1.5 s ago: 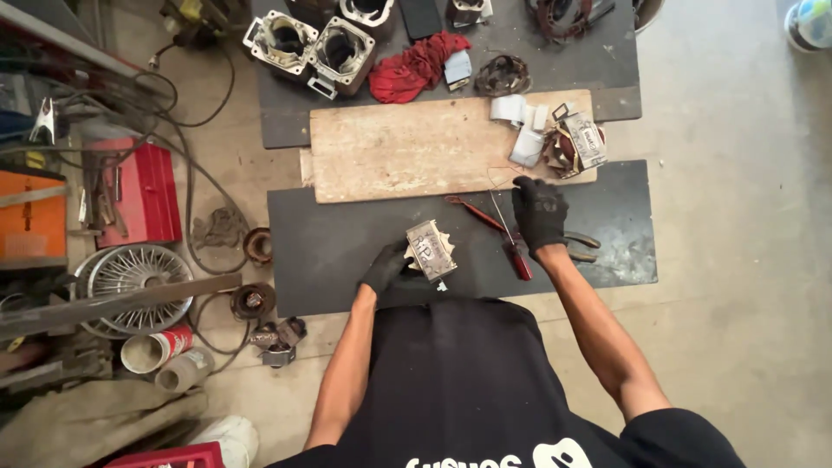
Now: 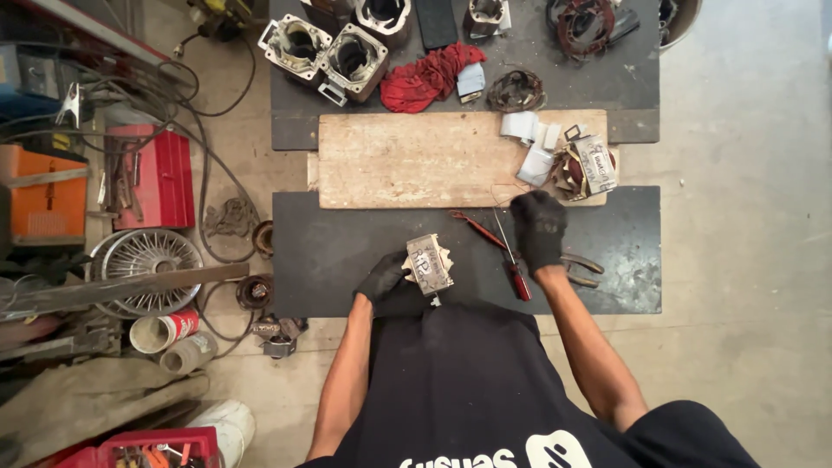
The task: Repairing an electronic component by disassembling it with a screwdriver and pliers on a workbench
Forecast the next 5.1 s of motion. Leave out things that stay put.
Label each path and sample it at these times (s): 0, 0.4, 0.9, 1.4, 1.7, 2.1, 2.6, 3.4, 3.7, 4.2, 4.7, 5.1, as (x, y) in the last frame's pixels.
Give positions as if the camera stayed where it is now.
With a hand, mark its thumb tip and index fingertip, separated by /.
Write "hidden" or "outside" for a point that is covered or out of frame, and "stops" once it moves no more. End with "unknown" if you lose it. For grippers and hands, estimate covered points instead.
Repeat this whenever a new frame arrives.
left hand: (426, 271)/(428, 249) (425, 254)/(425, 248) (417, 249)/(421, 251) (393, 256)/(392, 264) (407, 253)/(409, 250) (403, 249)/(403, 249) (393, 253)/(396, 257) (395, 248)/(396, 247) (402, 246)/(402, 248) (397, 251)/(401, 256) (398, 260)/(397, 254) (399, 275)/(392, 274)
right hand: (512, 208)/(511, 209) (436, 248)/(433, 249) (429, 271)/(419, 252) (435, 273)/(418, 233) (431, 271)/(423, 242) (463, 225)/(465, 224) (478, 223)/(477, 223) (447, 244)/(447, 241) (473, 230)/(473, 229) (441, 244)/(442, 240) (449, 253)/(449, 242) (443, 269)/(450, 261)

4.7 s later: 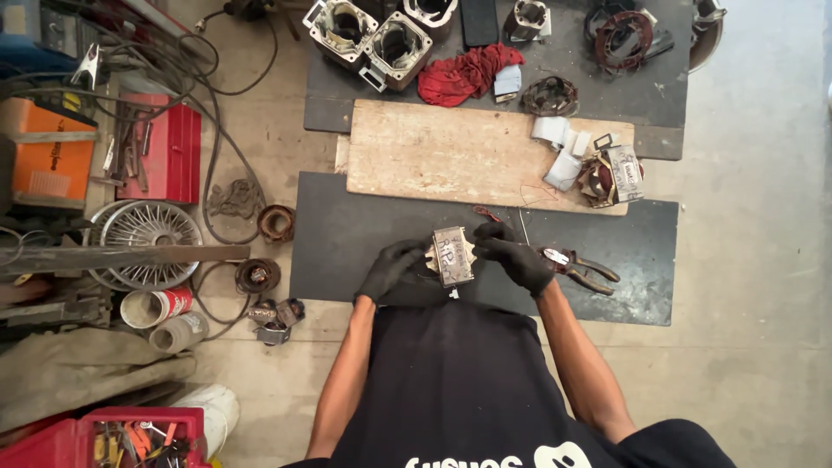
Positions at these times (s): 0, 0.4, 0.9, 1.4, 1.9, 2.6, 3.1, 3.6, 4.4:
left hand: (425, 246)/(421, 242) (426, 261)/(414, 261) (425, 264)/(422, 239) (438, 277)/(428, 275) (438, 261)/(432, 263) (424, 261)/(420, 260) (428, 263)/(430, 260) (438, 260)/(436, 247) (409, 251)/(411, 244)
right hand: (478, 244)/(477, 233) (468, 260)/(473, 254) (469, 258)/(475, 252) (463, 238)/(467, 231) (467, 233)/(469, 226) (464, 243)/(456, 229) (472, 246)/(471, 241) (472, 247)/(475, 246) (467, 244)/(458, 232)

